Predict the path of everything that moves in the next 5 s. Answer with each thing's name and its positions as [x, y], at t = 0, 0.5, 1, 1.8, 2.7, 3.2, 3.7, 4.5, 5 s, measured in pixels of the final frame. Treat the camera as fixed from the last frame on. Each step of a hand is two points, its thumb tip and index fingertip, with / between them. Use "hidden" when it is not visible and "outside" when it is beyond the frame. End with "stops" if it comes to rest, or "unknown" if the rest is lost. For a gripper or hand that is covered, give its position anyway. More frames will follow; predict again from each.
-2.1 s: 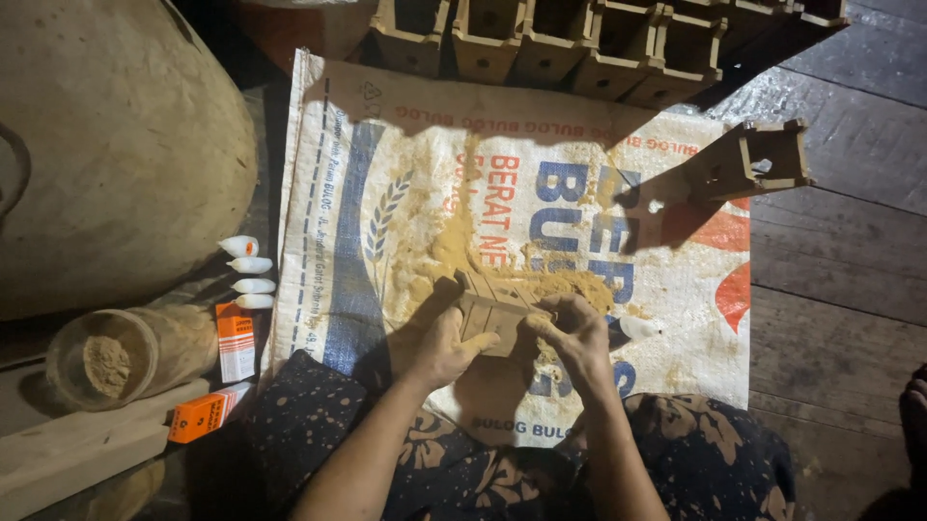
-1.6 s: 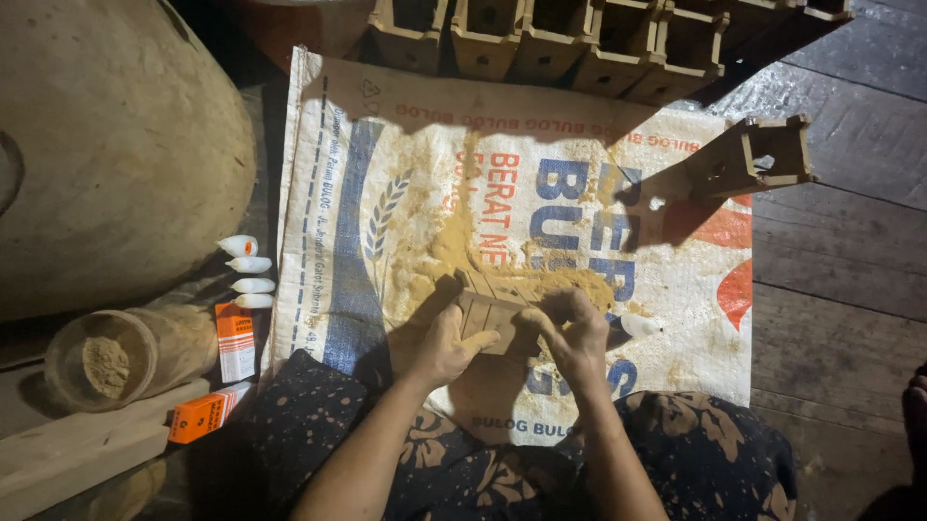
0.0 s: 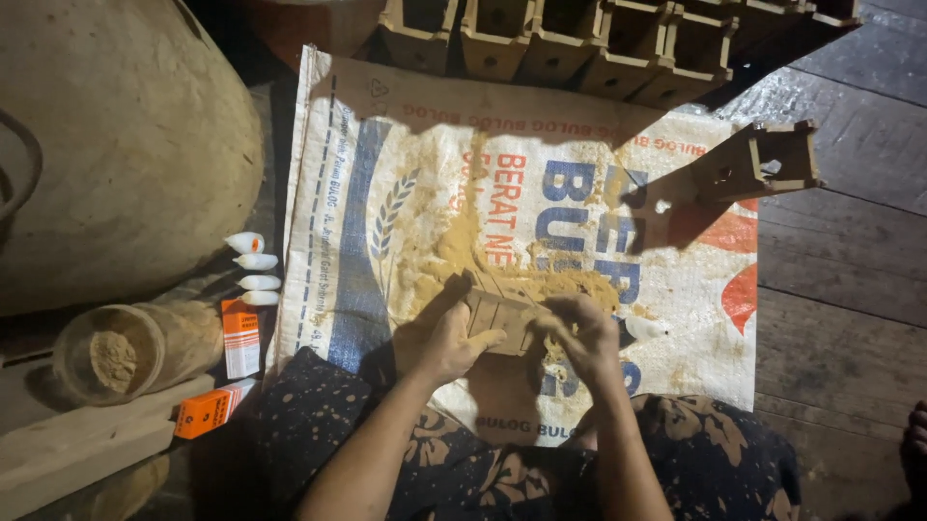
left hand: [497, 337]/[487, 332] [498, 339]/[485, 332] [517, 326]/[489, 320] [510, 342]/[485, 328] [499, 341]/[487, 328] [496, 340]/[486, 331] [502, 341]/[491, 328] [491, 337]/[483, 322] [496, 346]/[491, 319]
right hand: [537, 318]/[547, 298] [534, 301]/[532, 289] [567, 316]/[565, 314] [518, 303]/[521, 288] [573, 300]/[575, 300] [515, 297]/[519, 284] [541, 280]/[542, 274] [501, 291]/[506, 294] [476, 334]/[477, 293]

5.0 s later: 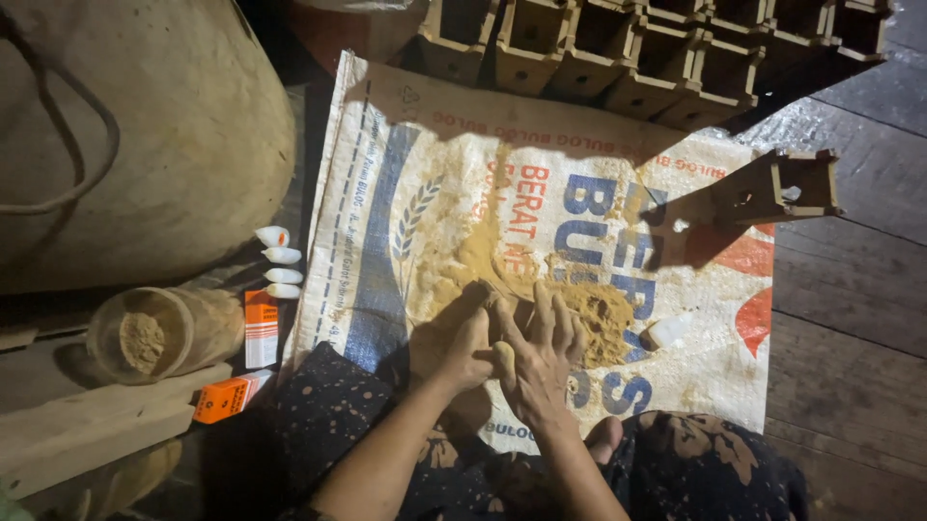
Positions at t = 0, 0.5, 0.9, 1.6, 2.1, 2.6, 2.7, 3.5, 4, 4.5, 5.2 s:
left hand: [512, 353]/[508, 326] [495, 361]/[491, 336] [506, 352]/[501, 334] [517, 347]/[515, 324] [513, 343]/[508, 329] [508, 345]/[505, 337] [507, 345]/[507, 334] [518, 347]/[512, 327] [522, 331]/[508, 316] [524, 341]/[513, 322] [516, 335]/[516, 309]
right hand: [495, 340]/[497, 300] [504, 345]/[509, 306] [497, 342]/[494, 301] [588, 321]/[586, 323] [533, 304]/[543, 298] [536, 299]/[544, 289] [535, 306]/[538, 295] [572, 307]/[576, 293] [594, 309]/[593, 300] [568, 308]/[570, 305] [557, 300]/[562, 289]

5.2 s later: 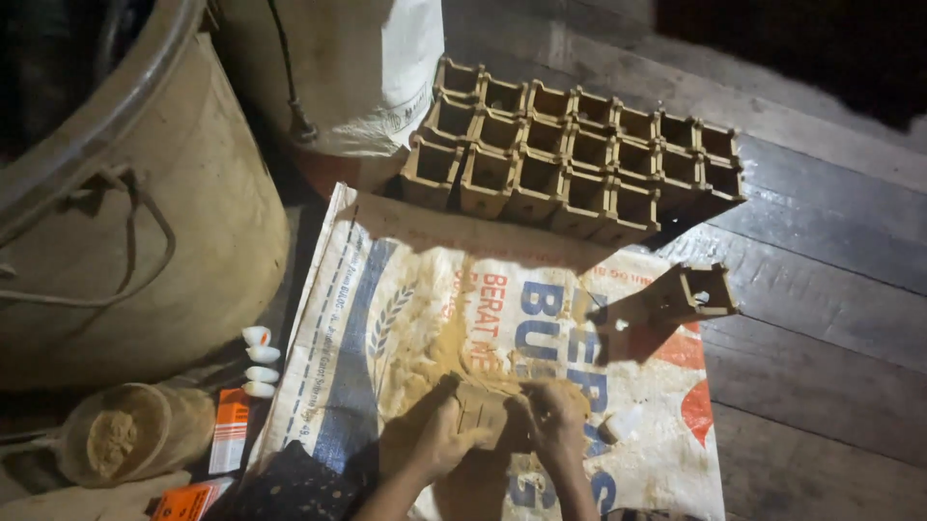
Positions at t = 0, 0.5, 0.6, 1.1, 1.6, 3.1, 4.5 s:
left hand: [483, 436]/[483, 410] [485, 433]/[480, 413] [486, 430]/[481, 410] [488, 431]/[482, 412] [488, 432]/[483, 411] [509, 433]/[482, 430] [483, 450]/[477, 436]
right hand: [519, 399]/[522, 389] [543, 421]/[544, 414] [541, 423]/[543, 416] [541, 423]/[543, 413] [543, 424]/[540, 415] [514, 403]/[523, 396] [506, 414]/[505, 399]

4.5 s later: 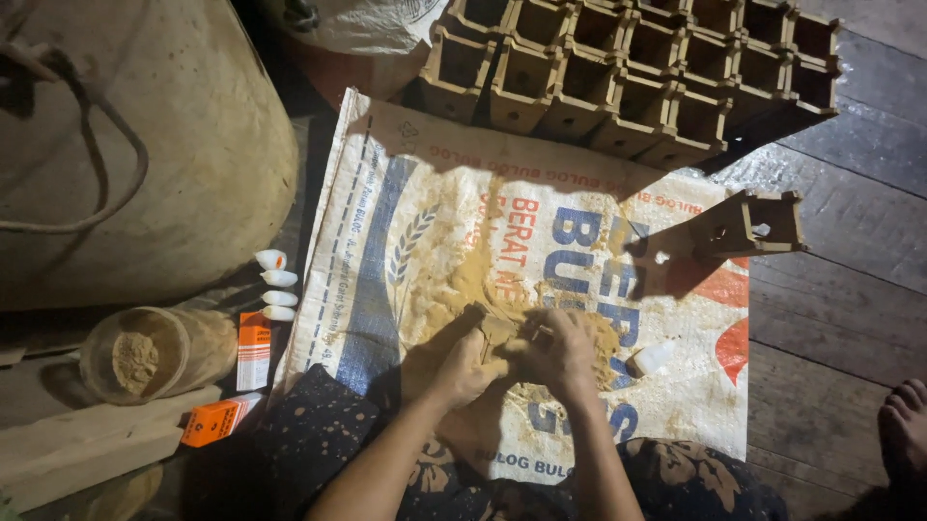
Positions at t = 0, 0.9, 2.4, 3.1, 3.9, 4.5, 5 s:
left hand: [505, 368]/[499, 355] [512, 367]/[498, 359] [508, 367]/[499, 353] [482, 368]/[488, 364] [509, 361]/[508, 338] [507, 368]/[504, 350] [510, 363]/[507, 341]
right hand: [529, 334]/[530, 320] [584, 334]/[584, 334] [586, 330]/[590, 331] [509, 322]/[507, 307] [575, 346]/[579, 343] [555, 345]/[562, 338] [576, 333]/[578, 319]

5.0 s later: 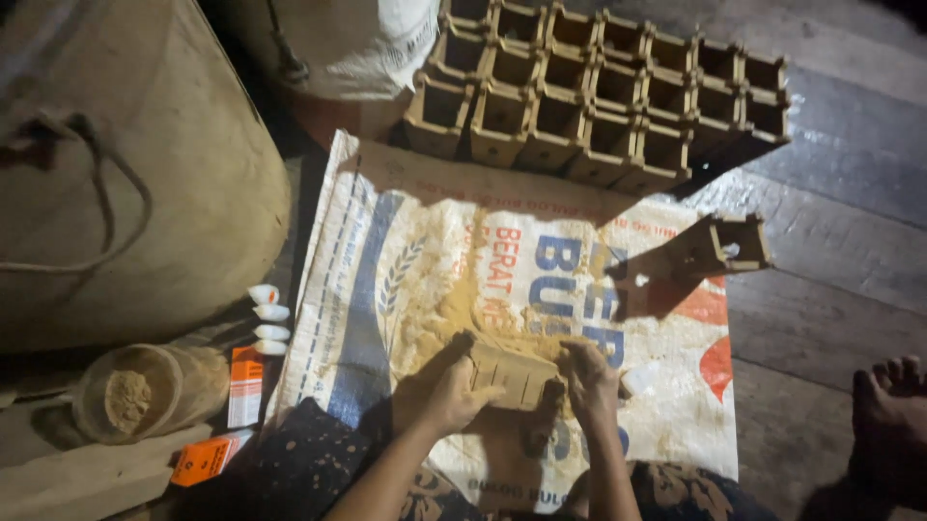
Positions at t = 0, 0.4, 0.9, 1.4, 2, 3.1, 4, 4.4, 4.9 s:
right hand: [562, 363]/[563, 349] [564, 375]/[564, 371] [546, 375]/[549, 373] [545, 355]/[551, 344] [572, 359]/[570, 360] [569, 365]/[569, 365] [517, 346]/[515, 340] [556, 346]/[554, 346] [617, 376]/[663, 388]

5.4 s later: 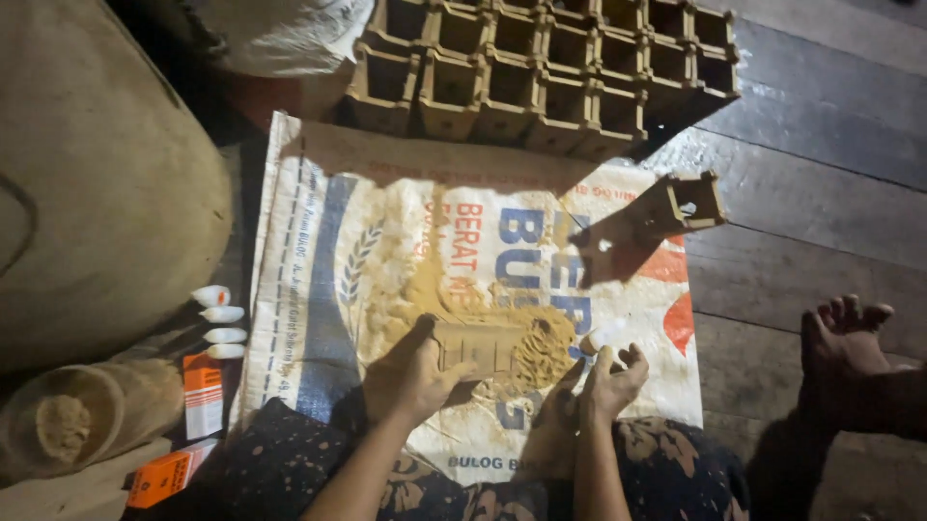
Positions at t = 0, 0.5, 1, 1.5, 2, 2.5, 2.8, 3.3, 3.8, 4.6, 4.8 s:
small white glue bottle: [607, 337] [604, 338] [497, 396] [478, 401] [491, 399] [499, 399] [485, 373] [462, 360] [457, 360] stops
left hand: [470, 367]/[457, 356] [473, 369]/[463, 362] [464, 369]/[461, 349] [465, 368]/[459, 352] [460, 367]/[462, 337] [450, 349]/[458, 352] [426, 335]/[455, 352] [420, 338]/[440, 359] [423, 339]/[442, 353] [424, 342]/[435, 372] [424, 341]/[437, 364]
right hand: [604, 347]/[631, 344] [587, 346]/[604, 347] [489, 415]/[504, 395] [489, 421]/[492, 412] [483, 415]/[494, 392] [492, 412]/[505, 392] [487, 391]/[497, 366] [466, 373]/[473, 352] [462, 370]/[466, 350] stops

